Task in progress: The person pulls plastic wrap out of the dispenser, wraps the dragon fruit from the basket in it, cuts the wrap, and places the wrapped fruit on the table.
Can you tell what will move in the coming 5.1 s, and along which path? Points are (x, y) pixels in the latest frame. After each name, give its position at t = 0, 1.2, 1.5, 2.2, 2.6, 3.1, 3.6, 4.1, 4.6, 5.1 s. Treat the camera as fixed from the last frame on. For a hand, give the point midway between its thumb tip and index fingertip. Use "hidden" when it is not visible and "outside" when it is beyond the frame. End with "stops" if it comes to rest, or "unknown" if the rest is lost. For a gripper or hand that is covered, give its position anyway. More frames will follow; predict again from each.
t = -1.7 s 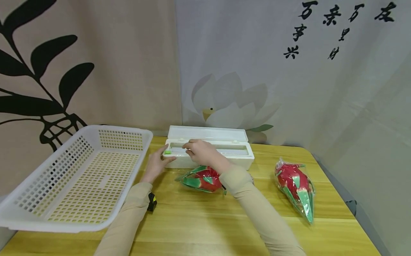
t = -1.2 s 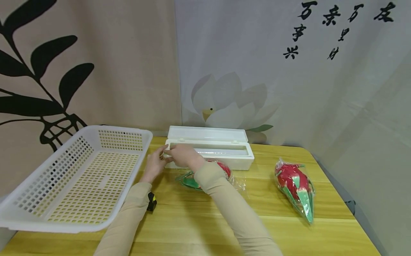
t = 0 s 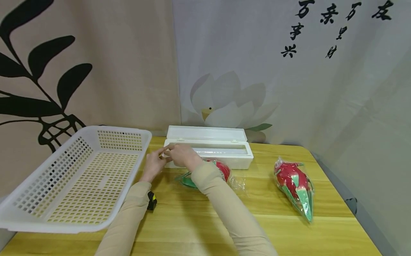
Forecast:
red and green dragon fruit: (207, 176) (207, 176) (207, 176) (207, 176) (207, 176) (207, 176) (207, 176) (207, 176) (209, 182) (208, 186)
clear plastic wrap sheet: (218, 172) (218, 172) (218, 172) (218, 172) (218, 172) (218, 172) (209, 169) (209, 169) (209, 174) (209, 182)
left hand: (165, 152) (169, 151) (169, 150) (169, 150) (168, 151) (168, 150) (169, 150) (172, 154) (170, 158) (169, 167)
right hand: (166, 156) (171, 155) (189, 154) (204, 156) (235, 155) (239, 157) (240, 160) (240, 158) (243, 162) (245, 172)

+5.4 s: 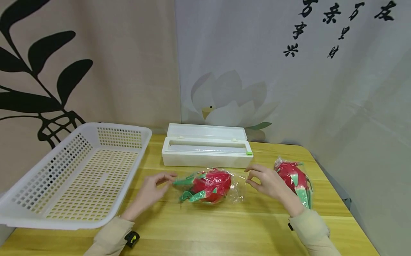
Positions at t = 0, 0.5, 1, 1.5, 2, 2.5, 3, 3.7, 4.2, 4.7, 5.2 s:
red and green dragon fruit: (207, 186) (207, 186) (208, 185) (208, 185) (207, 189) (207, 188) (206, 184) (206, 183) (204, 182) (201, 179) (201, 179)
clear plastic wrap sheet: (211, 185) (211, 186) (211, 185) (211, 185) (211, 189) (211, 188) (210, 185) (206, 183) (204, 181) (201, 179) (201, 178)
left hand: (170, 182) (179, 204) (183, 193) (183, 190) (183, 187) (183, 188) (184, 181) (189, 184) (184, 176) (182, 174) (172, 180)
right hand: (244, 182) (234, 192) (227, 182) (227, 180) (229, 185) (229, 184) (226, 180) (214, 181) (215, 180) (214, 178) (212, 175)

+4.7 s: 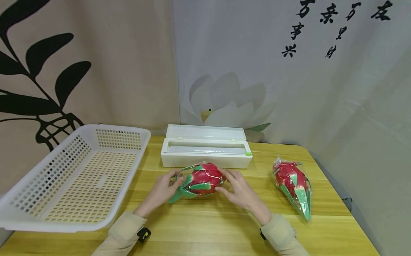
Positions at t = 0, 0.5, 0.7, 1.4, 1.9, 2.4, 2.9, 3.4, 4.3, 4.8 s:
clear plastic wrap sheet: (200, 180) (200, 179) (200, 179) (202, 179) (206, 185) (207, 185) (208, 185) (206, 186) (205, 184) (207, 182)
left hand: (181, 175) (172, 181) (171, 180) (179, 183) (181, 185) (181, 185) (180, 184) (181, 184) (182, 182) (187, 178)
right hand: (213, 178) (212, 176) (212, 176) (214, 181) (220, 184) (224, 182) (225, 181) (224, 178) (218, 181) (222, 177)

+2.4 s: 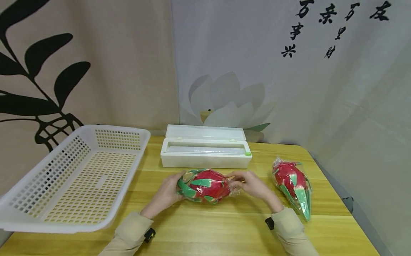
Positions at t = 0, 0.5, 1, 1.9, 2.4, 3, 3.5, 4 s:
left hand: (181, 185) (180, 185) (181, 185) (182, 182) (187, 178) (192, 181) (191, 182) unknown

